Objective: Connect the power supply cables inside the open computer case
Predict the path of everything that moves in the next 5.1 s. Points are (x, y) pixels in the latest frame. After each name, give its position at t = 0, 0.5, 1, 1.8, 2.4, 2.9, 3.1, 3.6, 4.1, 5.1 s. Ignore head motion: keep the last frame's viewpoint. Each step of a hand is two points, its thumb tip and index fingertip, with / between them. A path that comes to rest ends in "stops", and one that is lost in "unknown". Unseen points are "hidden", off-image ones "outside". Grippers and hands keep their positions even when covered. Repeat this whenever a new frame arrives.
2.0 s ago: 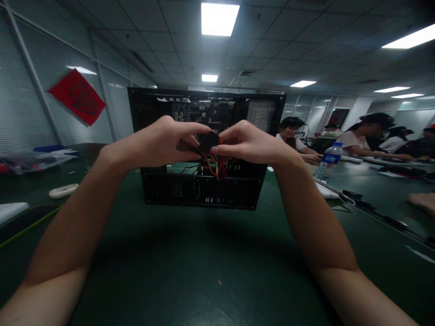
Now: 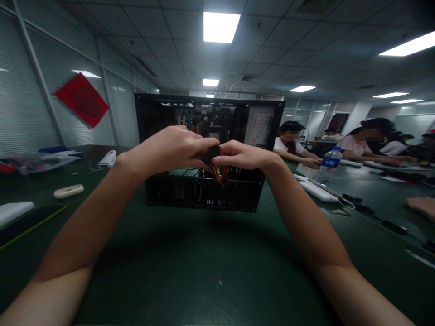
multicolored power cable bundle with black connector: (215, 166) (216, 167) (217, 168) (211, 169) (209, 170) (208, 166) (211, 166) (218, 183) (213, 188) (215, 188)
left hand: (205, 163)/(218, 147) (207, 167)/(219, 151) (209, 166)/(218, 150) (200, 162)/(207, 150) (198, 159)/(198, 159) (190, 157)/(191, 157) (189, 156)/(191, 156) (211, 172)/(218, 168) (189, 177)/(191, 173) (200, 200)/(209, 194)
right hand: (212, 164)/(212, 168) (213, 165)/(218, 171) (213, 162)/(217, 169) (207, 161)/(199, 161) (204, 162)/(199, 159) (212, 160)/(207, 155) (216, 161)/(213, 158) (216, 173)/(212, 171) (223, 199)/(207, 189) (216, 199)/(215, 202)

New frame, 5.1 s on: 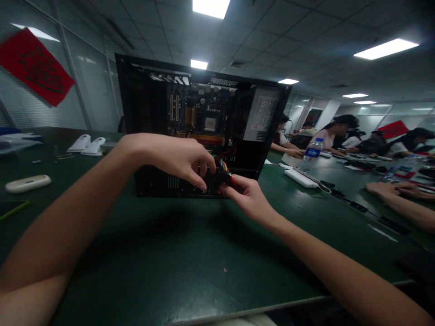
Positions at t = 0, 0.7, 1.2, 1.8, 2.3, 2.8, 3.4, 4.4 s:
multicolored power cable bundle with black connector: (219, 176) (224, 175) (229, 176) (228, 176) (230, 178) (233, 179) (228, 180) (223, 157)
left hand: (205, 189)/(212, 183) (213, 184)/(209, 188) (217, 184)/(211, 190) (217, 182)/(212, 187) (217, 183)/(214, 187) (223, 178)/(253, 166) (222, 181)/(231, 169) (216, 157)/(226, 143)
right hand: (220, 188)/(218, 191) (222, 186)/(220, 192) (220, 190)/(218, 191) (222, 188)/(218, 184) (220, 191)/(219, 188) (223, 182)/(225, 185) (227, 176)/(223, 183) (227, 154)/(219, 154)

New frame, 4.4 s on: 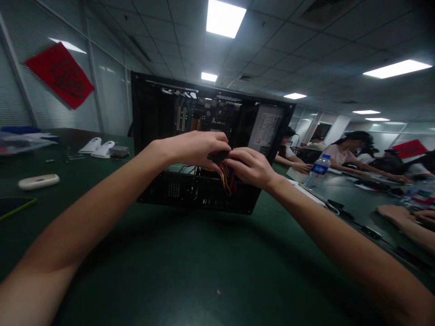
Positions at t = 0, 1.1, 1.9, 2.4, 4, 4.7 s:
multicolored power cable bundle with black connector: (224, 170) (203, 168) stops
left hand: (217, 170)/(228, 156) (203, 160)/(204, 161) stops
right hand: (229, 167)/(221, 166) (209, 162)/(204, 158) (209, 166)/(207, 162) (207, 167)/(206, 162) (209, 164)/(205, 160) (208, 163)/(204, 159)

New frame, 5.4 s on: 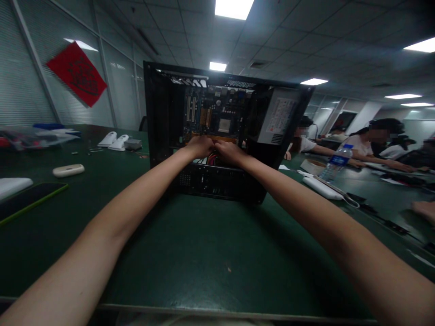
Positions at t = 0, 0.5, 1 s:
right hand: (217, 153)/(213, 148) (224, 153)/(219, 152) (227, 152)/(224, 154)

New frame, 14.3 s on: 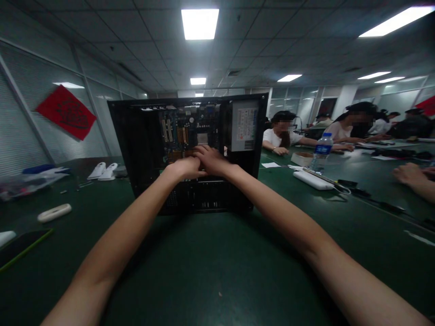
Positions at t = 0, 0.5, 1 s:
left hand: (205, 175)/(199, 168) (200, 171)/(197, 166) (196, 161)/(193, 163)
right hand: (201, 165)/(191, 157) (199, 165)/(191, 161) (206, 183)/(203, 184)

